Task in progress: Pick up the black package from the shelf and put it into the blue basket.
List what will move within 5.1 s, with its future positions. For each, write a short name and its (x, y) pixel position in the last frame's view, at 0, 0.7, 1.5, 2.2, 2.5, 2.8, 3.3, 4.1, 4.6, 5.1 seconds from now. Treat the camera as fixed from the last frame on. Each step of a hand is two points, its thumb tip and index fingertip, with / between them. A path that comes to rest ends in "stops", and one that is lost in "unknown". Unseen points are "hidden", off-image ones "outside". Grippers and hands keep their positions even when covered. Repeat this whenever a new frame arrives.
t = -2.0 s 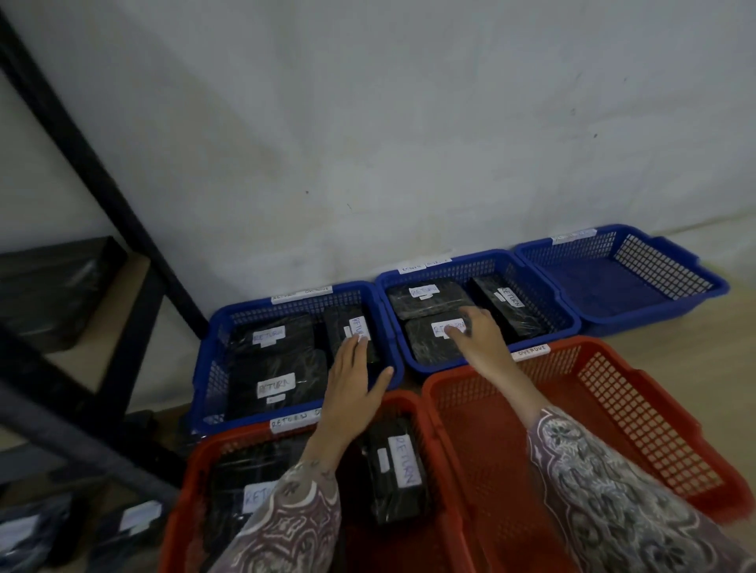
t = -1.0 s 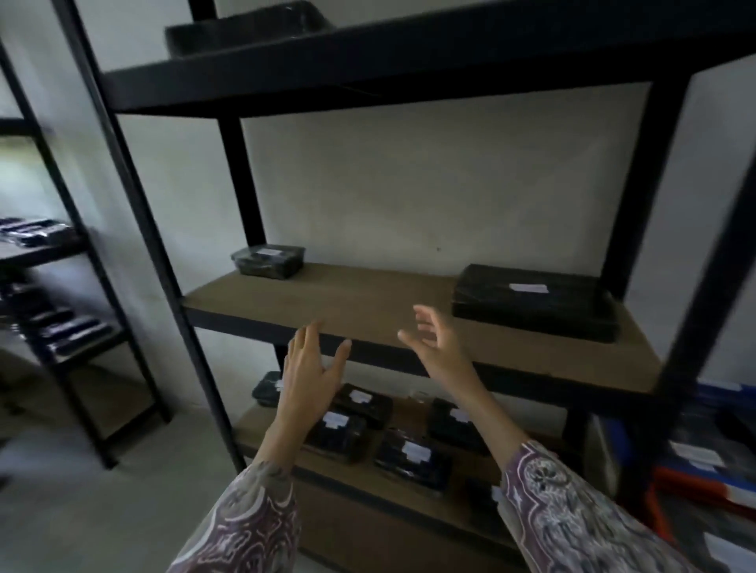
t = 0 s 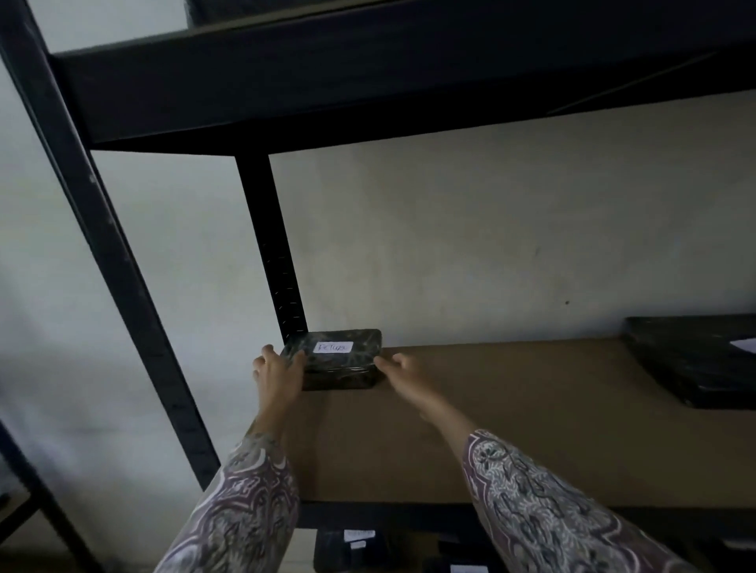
black wrapped tub with label: (334, 358) (358, 351) (342, 354) (343, 358) (343, 358) hidden hidden hidden hidden hidden
left hand: (300, 356)/(272, 349) (334, 379)/(309, 359) (336, 364)/(316, 342) outside/(751, 567) outside outside outside outside outside outside
right hand: (375, 356)/(387, 359) (393, 362)/(401, 362) (393, 363)/(405, 355) outside outside outside outside outside outside unknown

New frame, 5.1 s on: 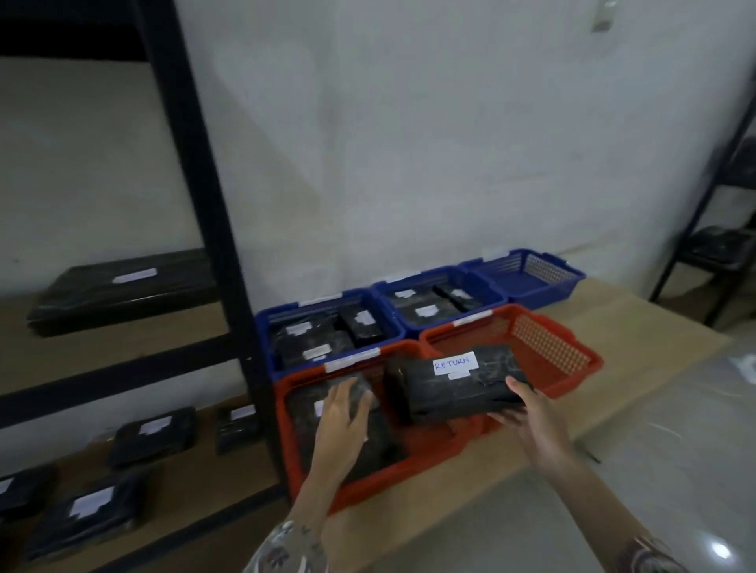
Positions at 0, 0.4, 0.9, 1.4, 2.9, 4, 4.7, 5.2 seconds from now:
narrow black RETURN package: (463, 383) (518, 309) (527, 269) (531, 263) (538, 267) hidden hidden hidden
left hand: (369, 392)/(359, 377) (443, 317)/(427, 311) (478, 279)/(465, 276) (505, 271)/(489, 264) (497, 276)/(488, 268) (284, 465)/(265, 453) (153, 480)/(140, 477) (197, 469)/(194, 464)
right hand: (505, 381)/(504, 378) (550, 305)/(546, 307) (552, 266)/(550, 267) (542, 263)/(544, 269) (530, 274)/(542, 268) (325, 422)/(322, 397) (198, 450)/(225, 428) (232, 453)/(262, 429)

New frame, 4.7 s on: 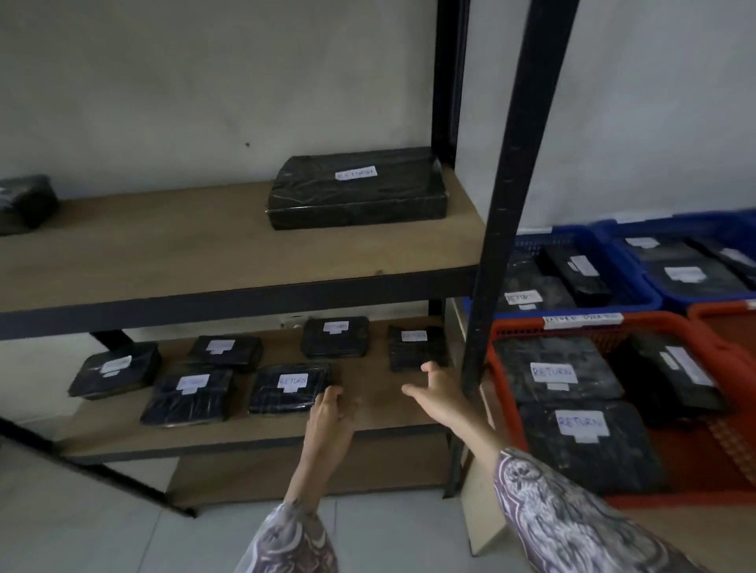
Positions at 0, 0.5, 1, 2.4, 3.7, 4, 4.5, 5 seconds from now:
shiny black RETURN package: (289, 389) (289, 389) (289, 389) (289, 389) (309, 393) (347, 410) (691, 452) outside
left hand: (359, 398)/(343, 387) (376, 385)/(371, 377) (397, 374)/(395, 363) (281, 391)/(275, 374) (280, 414)/(277, 403) (282, 416)/(281, 403) (528, 440)/(514, 404) outside
right hand: (401, 382)/(422, 363) (408, 379)/(436, 364) (421, 367)/(442, 355) (347, 367)/(361, 351) (335, 389)/(345, 370) (383, 404)/(386, 390) outside outside

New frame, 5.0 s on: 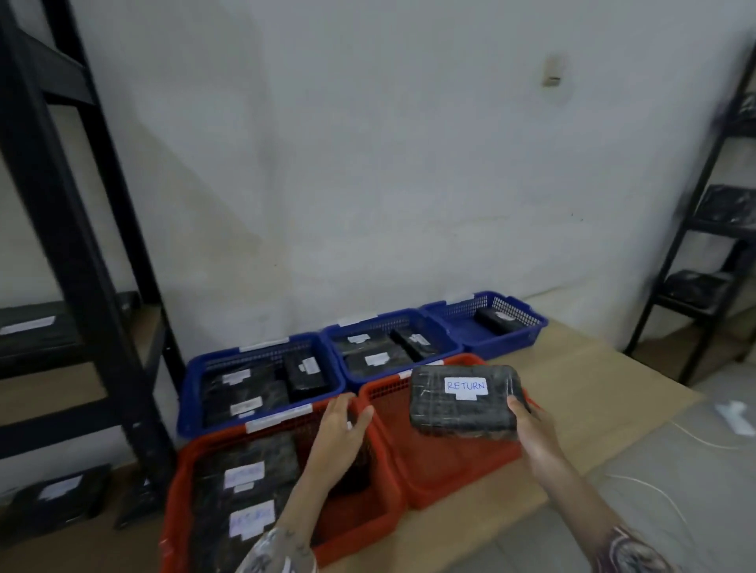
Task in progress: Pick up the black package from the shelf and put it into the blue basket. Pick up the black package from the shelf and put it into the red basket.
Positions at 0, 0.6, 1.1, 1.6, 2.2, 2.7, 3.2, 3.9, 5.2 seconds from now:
shiny black RETURN package: (465, 399) (489, 322) (471, 321) (451, 326) (457, 319) stops
left hand: (370, 405)/(358, 392) (444, 329)/(430, 322) (457, 321)/(442, 313) (452, 325)/(438, 309) (443, 326)/(429, 317) (321, 429)/(288, 413) outside outside outside
right hand: (507, 397)/(501, 400) (516, 321)/(513, 324) (491, 313)/(495, 320) (462, 323)/(468, 323) (463, 312)/(468, 306) (349, 394)/(353, 374) (81, 538)/(103, 494) outside/(51, 505) (78, 516)/(94, 503)

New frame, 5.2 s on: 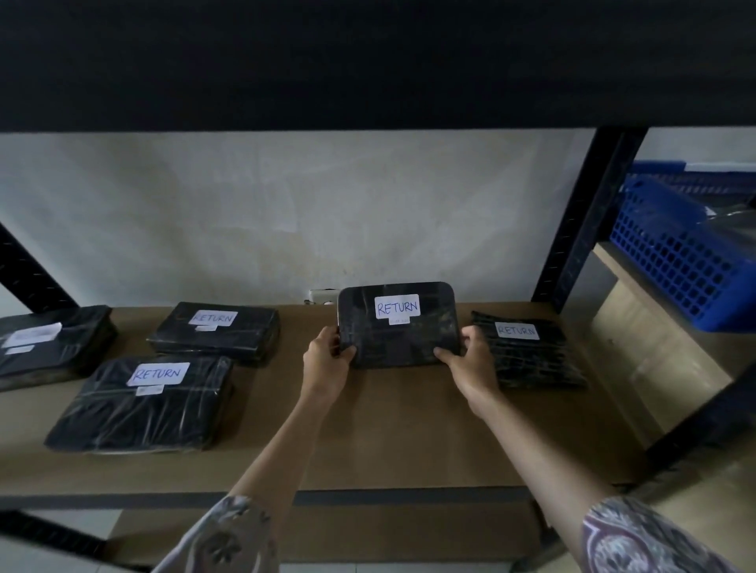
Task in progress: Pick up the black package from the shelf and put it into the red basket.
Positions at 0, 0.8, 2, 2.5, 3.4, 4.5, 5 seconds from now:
rounded black RETURN package: (398, 323) (545, 435) hidden outside outside outside outside
left hand: (351, 350)/(347, 331) (422, 440)/(391, 399) unknown
right hand: (436, 347)/(450, 337) (659, 444)/(651, 444) unknown

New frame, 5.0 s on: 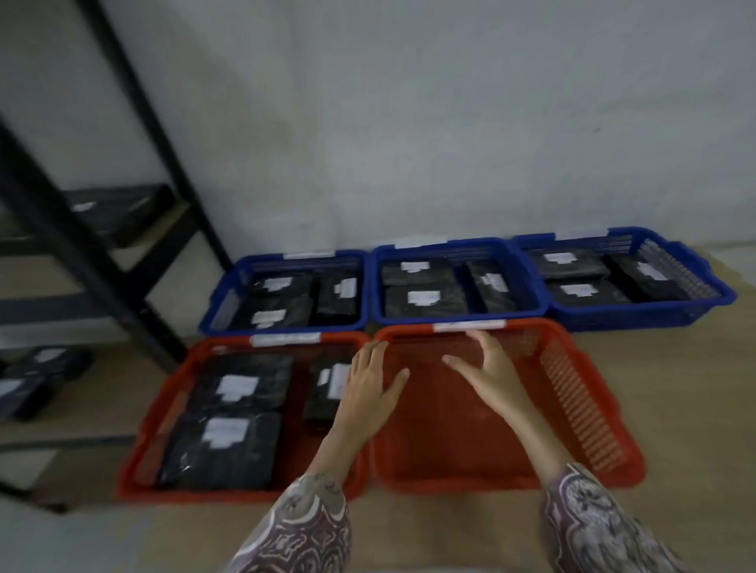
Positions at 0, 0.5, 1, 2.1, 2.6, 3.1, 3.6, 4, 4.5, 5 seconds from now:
wide black RETURN package: (17, 396) (17, 396) (17, 396) (23, 401) (28, 406) (29, 403) (15, 409) (35, 433) (137, 453) (344, 399)
left hand: (405, 366)/(384, 335) (81, 470)/(60, 444) outside outside outside outside outside outside outside/(32, 405) (201, 388)/(229, 356)
right hand: (443, 356)/(462, 328) (123, 458)/(157, 408) outside/(12, 368) outside/(31, 410) outside/(21, 411) (6, 417)/(19, 410) outside outside (74, 512)/(77, 507) (342, 429)/(331, 435)

